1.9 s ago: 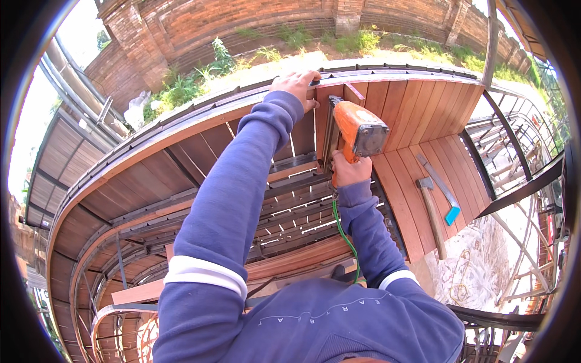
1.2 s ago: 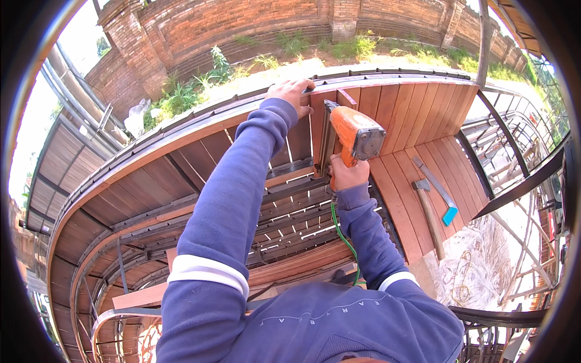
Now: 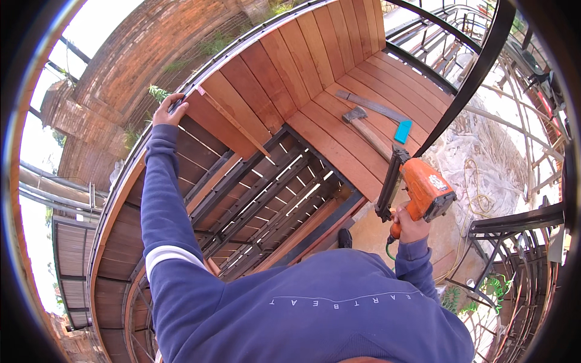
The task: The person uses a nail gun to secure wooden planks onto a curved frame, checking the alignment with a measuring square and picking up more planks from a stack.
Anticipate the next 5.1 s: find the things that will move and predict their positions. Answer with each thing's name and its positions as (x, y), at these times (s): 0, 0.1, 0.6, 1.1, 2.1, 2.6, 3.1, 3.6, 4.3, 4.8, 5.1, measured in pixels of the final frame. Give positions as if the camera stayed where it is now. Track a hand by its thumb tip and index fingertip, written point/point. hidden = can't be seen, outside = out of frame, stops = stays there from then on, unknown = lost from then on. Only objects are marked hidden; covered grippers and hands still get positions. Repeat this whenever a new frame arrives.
orange nail gun: (418, 189) (432, 201) (454, 261) (482, 289) (505, 221) (506, 191) (505, 169) (498, 162) (505, 160) (506, 163) (527, 158)
left hand: (185, 104)/(181, 96) (181, 98)/(178, 90) (383, 245)/(394, 214) (448, 276)/(456, 255) (459, 160)/(456, 157) (488, 104)/(485, 103) (502, 43)/(500, 42) (497, 37)/(496, 34) (491, 32)/(491, 29) (511, 52)/(512, 53) (530, 114)/(531, 116)
right hand: (401, 208)/(405, 200) (414, 219)/(415, 215) (430, 270)/(430, 267) (472, 289)/(476, 279) (498, 225)/(499, 226) (487, 204)/(487, 210) (502, 167)/(503, 174) (495, 157)/(493, 168) (502, 159)/(502, 167) (503, 158)/(501, 168) (523, 151)/(523, 160)

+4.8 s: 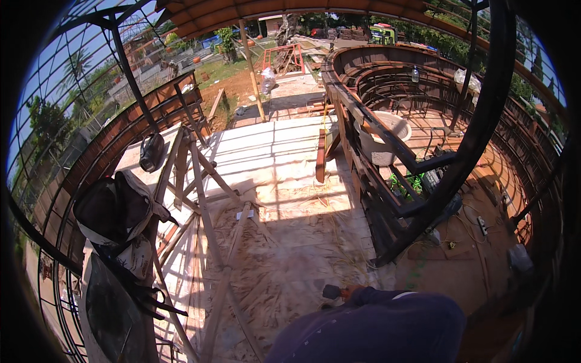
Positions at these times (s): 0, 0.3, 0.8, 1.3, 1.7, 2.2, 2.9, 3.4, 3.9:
orange nail gun: (333, 292) (327, 272) (340, 245) (338, 260) (338, 260) (354, 254) (381, 255) (371, 253) (359, 249)
strip of nails: hidden hidden (287, 278) (304, 261) (310, 259) (327, 250) (358, 246) (344, 241) hidden
left hand: outside (261, 309)/(260, 304) (283, 276)/(280, 272) (303, 266)/(299, 264) (312, 266)/(304, 264) (323, 256)/(322, 258) (237, 278)/(250, 280) (250, 274)/(267, 277) (298, 261)/(304, 266)
right hand: (344, 302)/(347, 293) (331, 286)/(334, 275) (336, 262)/(333, 255) (329, 284)/(329, 266) (330, 282)/(328, 270) (350, 266)/(342, 258) (378, 259)/(369, 251) (364, 265)/(353, 253) (351, 270)/(348, 256)

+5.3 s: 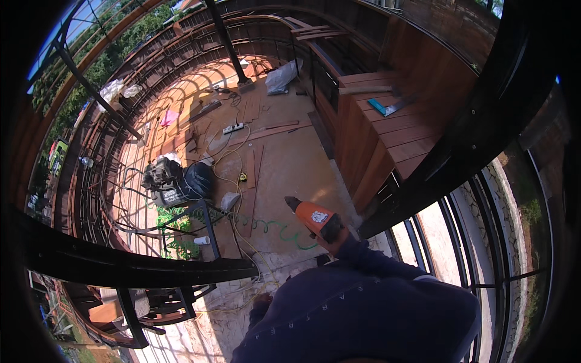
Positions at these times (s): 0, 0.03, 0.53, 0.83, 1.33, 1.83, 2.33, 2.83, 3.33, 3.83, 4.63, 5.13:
orange nail gun: (315, 219) (319, 209) (322, 138) (317, 116) (342, 57) (367, 45) (365, 42) (371, 46) (376, 56) (375, 64) (367, 11) (375, 59)
left hand: (274, 297)/(272, 296) (273, 289)/(272, 288) (243, 245)/(242, 246) (230, 177)/(231, 179) (283, 87)/(284, 88) (361, 24)/(364, 22) (402, 30)/(411, 23) stops
right hand: (318, 236)/(318, 225) (319, 228)/(320, 217) (309, 153)/(312, 144) (302, 129)/(308, 118) (327, 62)/(336, 57) (355, 47)/(367, 46) (354, 41)/(366, 43) (360, 46)/(371, 47) (367, 54)/(377, 57) (365, 60)/(372, 63) (360, 10)/(375, 12) (364, 57)/(372, 58)

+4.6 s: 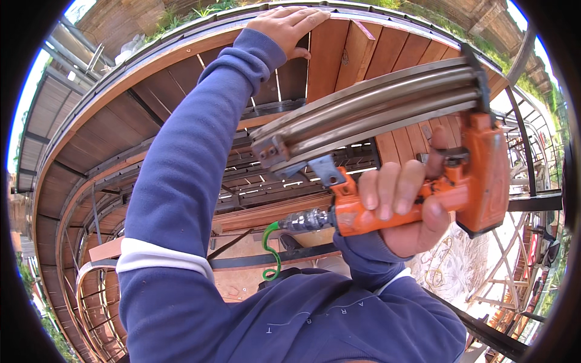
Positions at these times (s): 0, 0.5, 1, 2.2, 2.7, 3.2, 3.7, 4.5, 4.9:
orange nail gun: (436, 168) (344, 162) (328, 152) (320, 154) (320, 156) (347, 127) (358, 82) (348, 79) (369, 106)
left hand: (309, 50)/(328, 10) (304, 53)/(324, 14) (306, 52)/(325, 14) (305, 53)/(324, 14) (306, 53)/(325, 15) (306, 57)/(312, 10) (305, 56)/(307, 10) stops
right hand: (441, 206)/(436, 127) (323, 181)/(327, 165) (312, 164)/(316, 159) (304, 168)/(309, 159) (304, 170)/(310, 160) (325, 145)/(330, 132) (328, 100)/(327, 102) (320, 99)/(319, 102) (338, 125)/(339, 123)

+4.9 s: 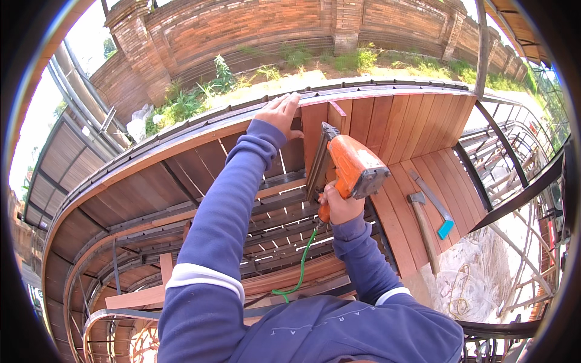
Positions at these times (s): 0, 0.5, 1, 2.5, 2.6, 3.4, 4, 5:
orange nail gun: (350, 166) (446, 242) (454, 225) (430, 211) (429, 213) (387, 195) (386, 196) (392, 199)
short wooden plank: (337, 120) (337, 120) (337, 120) (285, 274) (284, 275) (266, 315) (288, 312) (222, 300)
left hand: (300, 133)/(296, 95) (298, 118)/(289, 91) (365, 280)/(361, 274) (263, 283)/(264, 276) (257, 284)/(260, 277) (234, 318)/(237, 304) (264, 305)/(269, 299) (202, 289)/(195, 288)
right hand: (330, 185)/(331, 183) (430, 249)/(437, 233) (449, 222)/(447, 224) (433, 207)/(430, 211) (433, 208)/(431, 212) (390, 187)/(391, 188) (389, 191)/(390, 191) (439, 207)/(443, 199)

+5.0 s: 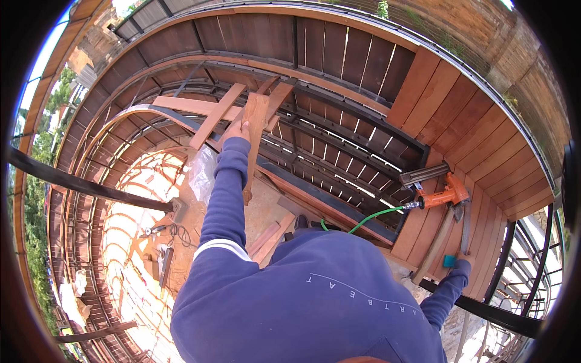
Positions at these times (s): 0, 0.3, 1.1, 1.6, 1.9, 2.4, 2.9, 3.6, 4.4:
short wooden plank: (252, 141) (238, 138) (229, 135) stops
steel try square with teal handle: (466, 231) (472, 240) (510, 194) (420, 151) (393, 121) (380, 69) (398, 84) (400, 78) (402, 77)
left hand: (246, 123)/(241, 121) (231, 115)/(228, 116) (264, 113)/(259, 105) (368, 214)/(369, 206) (357, 170)/(355, 163) (361, 109)/(358, 104) (369, 117)/(367, 113) stops
right hand: (459, 253)/(468, 251) (463, 259)/(465, 259) (454, 235)/(456, 233) (378, 204)/(379, 197) (406, 214)/(411, 211) (410, 227)/(415, 228) (410, 230)/(416, 231) (413, 227)/(416, 231) (414, 227)/(416, 232)

